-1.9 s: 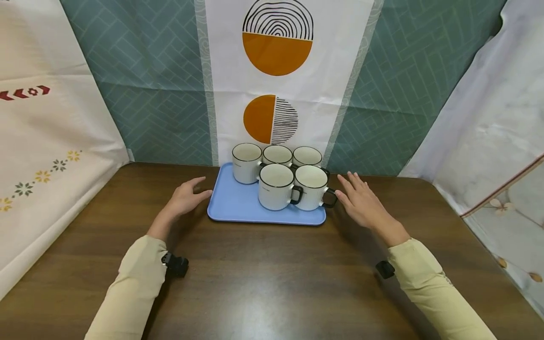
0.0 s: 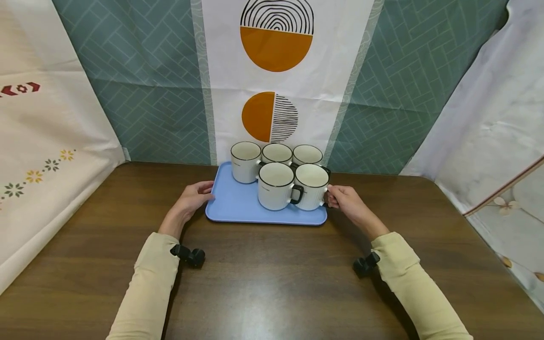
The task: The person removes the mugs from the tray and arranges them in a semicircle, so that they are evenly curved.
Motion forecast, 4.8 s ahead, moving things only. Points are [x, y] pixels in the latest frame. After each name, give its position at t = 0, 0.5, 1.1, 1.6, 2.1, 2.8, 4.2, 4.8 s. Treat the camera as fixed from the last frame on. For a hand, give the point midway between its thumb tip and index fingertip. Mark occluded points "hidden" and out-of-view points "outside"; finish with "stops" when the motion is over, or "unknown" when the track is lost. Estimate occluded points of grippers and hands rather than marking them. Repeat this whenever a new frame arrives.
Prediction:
white mug with black rim and handle: [311, 187] [311, 187] [321, 180] [348, 144] [357, 155] [351, 169] [346, 171] [346, 171]
right hand: [328, 194] [332, 191] [348, 181] [379, 151] [380, 158] [369, 173] [369, 145] [305, 179]

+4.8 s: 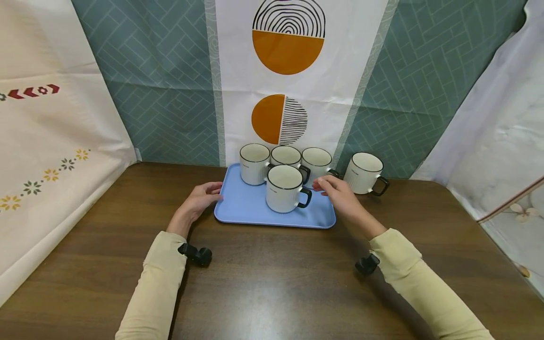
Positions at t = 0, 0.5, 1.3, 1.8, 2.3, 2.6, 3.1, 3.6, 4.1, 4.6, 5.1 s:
white mug with black rim and handle: [284, 189] [284, 189] [284, 188] [286, 192] [289, 196] [293, 192] [332, 154] [392, 141] [418, 159] [409, 182] [399, 184]
right hand: [314, 181] [294, 197] [303, 194] [308, 191] [311, 193] [318, 189] [362, 154] [424, 145] [448, 164] [437, 185] [425, 188]

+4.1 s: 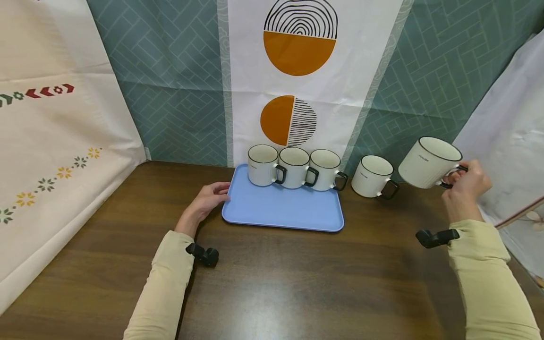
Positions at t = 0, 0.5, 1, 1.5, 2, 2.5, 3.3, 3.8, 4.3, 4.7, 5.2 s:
white mug with black rim and handle: [430, 162] [420, 185] [410, 188] stops
right hand: [461, 168] [450, 189] [436, 193] [429, 195] [425, 197] [432, 180] [343, 173] [332, 176] [334, 179] [338, 176] [345, 170]

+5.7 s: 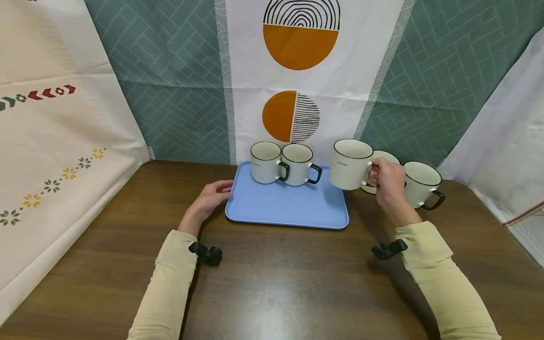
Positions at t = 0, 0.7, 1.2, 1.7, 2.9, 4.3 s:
white mug with black rim and handle: [350, 164] [448, 148] [492, 180] hidden [455, 210] [446, 211]
right hand: [375, 166] [487, 158] [529, 193] unknown

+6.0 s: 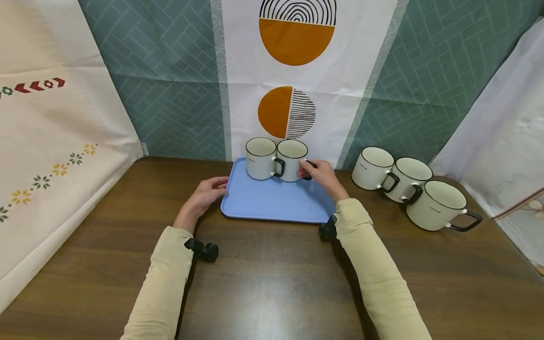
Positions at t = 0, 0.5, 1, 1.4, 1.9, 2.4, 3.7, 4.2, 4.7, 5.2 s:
white mug with black rim and handle: [292, 161] [291, 160] [293, 161] [302, 164] [330, 164] [372, 186] [435, 232] [438, 233] stops
right hand: [298, 165] [300, 168] [303, 167] [315, 164] [353, 165] [398, 187] [463, 242] unknown

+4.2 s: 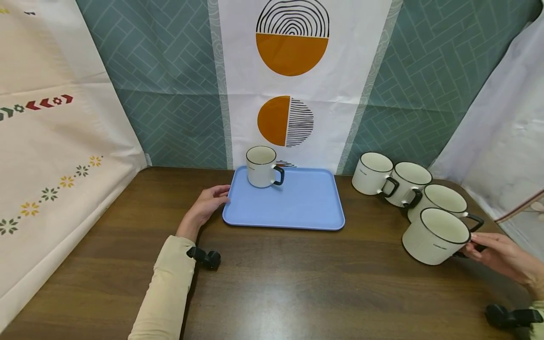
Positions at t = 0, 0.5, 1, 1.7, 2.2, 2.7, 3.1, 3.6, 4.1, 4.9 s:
white mug with black rim and handle: [261, 166] [261, 166] [261, 166] [261, 166] [261, 166] [261, 166] [260, 166] [260, 167] [263, 168] [286, 179]

